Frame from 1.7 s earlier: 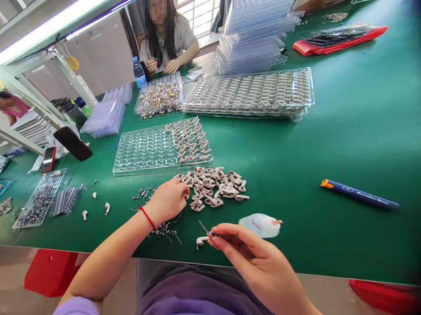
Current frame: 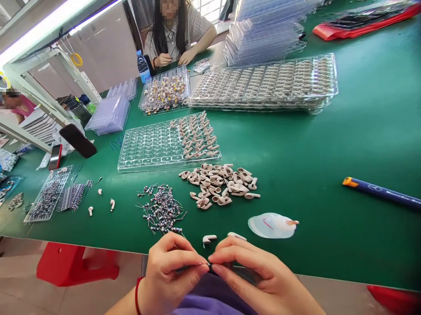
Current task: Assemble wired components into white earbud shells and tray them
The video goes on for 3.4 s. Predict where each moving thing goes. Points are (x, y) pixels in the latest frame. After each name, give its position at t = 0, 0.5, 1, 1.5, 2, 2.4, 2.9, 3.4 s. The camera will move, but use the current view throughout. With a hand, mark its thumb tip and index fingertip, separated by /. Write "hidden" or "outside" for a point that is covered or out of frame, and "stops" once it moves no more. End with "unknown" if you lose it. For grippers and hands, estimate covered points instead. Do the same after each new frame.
white earbud shell: (203, 262) (190, 251) (189, 253) (190, 254) (192, 255) (199, 259) (201, 263) (204, 267)
small wired component: (210, 264) (208, 254) (209, 253) (210, 256) (208, 257) (209, 258) (212, 262) hidden
left hand: (206, 269)/(211, 266) (185, 255)/(187, 247) (186, 257)/(185, 251) (186, 257)/(185, 250) (194, 265)/(190, 254) (204, 273)/(199, 259) (208, 275)/(204, 262) (209, 279)/(208, 267)
right hand: (215, 263)/(211, 271) (223, 262)/(217, 261) (226, 259)/(217, 260) (226, 265)/(216, 263) (223, 261)/(214, 262) (220, 260)/(215, 262) (213, 264)/(210, 263) (216, 265)/(213, 271)

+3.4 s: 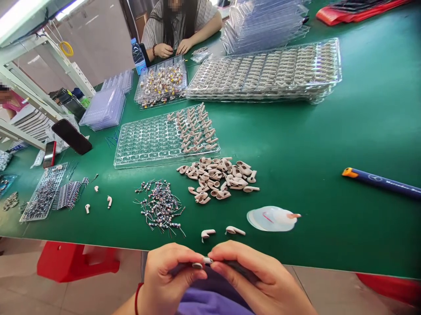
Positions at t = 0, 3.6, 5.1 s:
white earbud shell: (202, 263) hidden (203, 225)
left hand: (207, 275)/(207, 263) (169, 235)/(168, 226) (177, 256)/(177, 252)

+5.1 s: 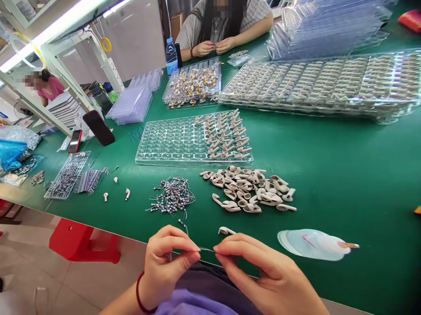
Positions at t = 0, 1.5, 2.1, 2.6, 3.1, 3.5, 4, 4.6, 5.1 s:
white earbud shell: (196, 251) (190, 245) (196, 251) (198, 250) (203, 253) (202, 255) (200, 254) (203, 259) (206, 261)
small wired component: (212, 250) (218, 255) (213, 255) (212, 254) (218, 254) (216, 254) (212, 255) (210, 259) hidden
left hand: (199, 255)/(199, 251) (193, 252)/(184, 239) (198, 258)/(196, 248) (200, 260)/(191, 238) (205, 266)/(200, 251) (206, 272)/(197, 245) (202, 260)/(204, 254) (204, 259)/(205, 261) (208, 264)/(205, 270)
right hand: (221, 255)/(217, 261) (229, 264)/(222, 262) (225, 260)/(218, 261) (225, 259)/(220, 263) (228, 255)/(224, 256) (224, 256)/(220, 256) (224, 258)/(218, 258) (217, 259)/(211, 258) (219, 259)/(209, 265)

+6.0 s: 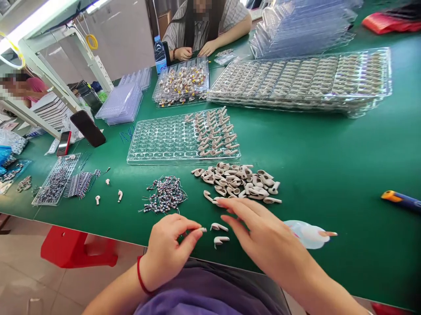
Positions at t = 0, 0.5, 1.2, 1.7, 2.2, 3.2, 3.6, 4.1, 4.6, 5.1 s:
white earbud shell: (202, 230) (200, 222) stops
white earbud shell: hidden hidden (152, 231) (154, 233) (171, 240) (180, 238) (183, 243) stops
small wired component: hidden hidden hidden (176, 224) (183, 244) (202, 243) (204, 242) (206, 244) stops
left hand: (201, 233)/(205, 234) (196, 212)/(198, 201) (163, 234)/(161, 231) (165, 234)/(165, 237) (180, 246)/(182, 243) (185, 245)/(184, 236) (185, 249)/(179, 240) (184, 247)/(180, 240) (185, 253)/(181, 245) (186, 254)/(180, 245)
right hand: (226, 215)/(214, 208) (215, 199)/(207, 200) (185, 218)/(178, 228) (186, 219)/(182, 231) (186, 244)/(186, 253) (209, 249)/(208, 251) (210, 248)/(207, 245) (210, 248)/(208, 244) stops

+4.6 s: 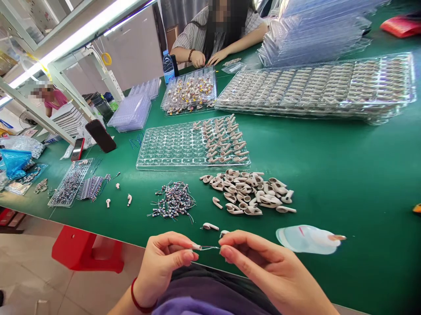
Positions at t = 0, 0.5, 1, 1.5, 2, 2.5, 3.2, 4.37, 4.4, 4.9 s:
white earbud shell: (195, 248) (196, 248) (196, 249) (199, 253) (199, 256) (205, 261) (205, 254) (210, 263) stops
small wired component: (216, 249) (218, 249) (217, 250) (214, 254) (211, 256) (214, 258) (213, 250) (216, 263) stops
left hand: (195, 256)/(190, 248) (195, 257)/(189, 249) (196, 260)/(190, 250) (200, 266)/(197, 255) (202, 265)/(197, 254) (204, 265)/(204, 260) (197, 246)/(207, 251) (212, 267)/(210, 263) (212, 267)/(209, 263) (213, 267)/(208, 267)
right hand: (222, 249)/(221, 248) (221, 249)/(221, 250) (220, 250)/(222, 254) (221, 261)/(219, 265) (220, 264)/(217, 266) (226, 257)/(220, 263) (219, 252)/(217, 255) (222, 263)/(215, 265) (223, 264)/(215, 266) (223, 268)/(214, 268)

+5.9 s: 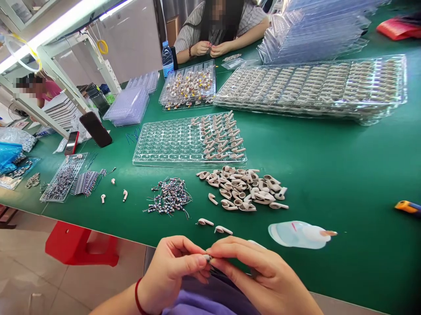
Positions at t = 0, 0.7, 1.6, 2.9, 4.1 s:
white earbud shell: (206, 258) (198, 245) (201, 247) (195, 233) (195, 233)
small wired component: hidden hidden hidden (176, 207) (198, 247)
left hand: (210, 261)/(202, 259) (198, 239)/(196, 240) (202, 243)/(199, 243) (172, 208)/(174, 207) (193, 251)/(194, 246)
right hand: (215, 257)/(209, 263) (210, 259)/(207, 259) (214, 259)/(207, 261) (184, 207)/(177, 210) (207, 248)/(203, 256)

